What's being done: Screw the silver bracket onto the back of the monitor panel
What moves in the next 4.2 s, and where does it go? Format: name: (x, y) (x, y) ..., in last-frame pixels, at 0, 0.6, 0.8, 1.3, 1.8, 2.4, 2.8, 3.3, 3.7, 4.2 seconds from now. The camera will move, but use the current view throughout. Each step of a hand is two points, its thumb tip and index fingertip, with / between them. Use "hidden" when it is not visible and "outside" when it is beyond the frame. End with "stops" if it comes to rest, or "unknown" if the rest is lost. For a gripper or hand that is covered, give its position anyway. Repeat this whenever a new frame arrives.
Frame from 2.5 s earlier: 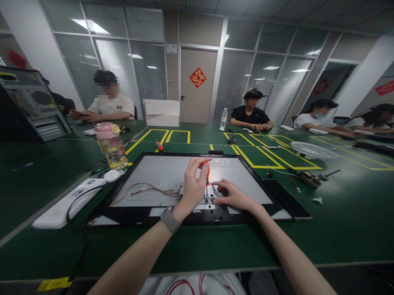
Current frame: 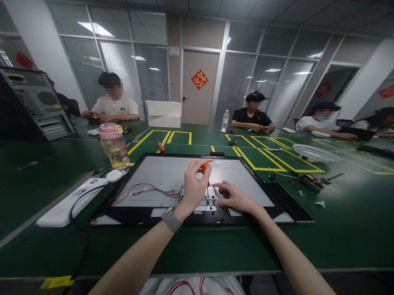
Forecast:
left hand: (209, 166)/(213, 162) (212, 167)/(212, 164) (203, 163)/(209, 161) (202, 163)/(209, 161) (209, 166)/(212, 165) (206, 163)/(210, 164) (211, 166)/(214, 162) (214, 168)/(215, 164) (209, 165)/(213, 165) (209, 165)/(212, 162)

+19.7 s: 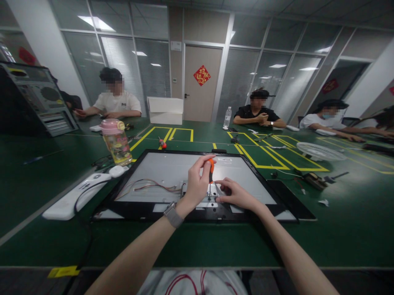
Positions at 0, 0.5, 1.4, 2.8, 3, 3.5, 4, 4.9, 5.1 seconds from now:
left hand: (209, 162)/(216, 158) (213, 164)/(218, 160) (212, 164)/(217, 159) (208, 162)/(217, 158) (212, 164)/(217, 160) (210, 163)/(217, 158) (217, 165)/(217, 161) (209, 162)/(216, 157) (212, 163)/(217, 158)

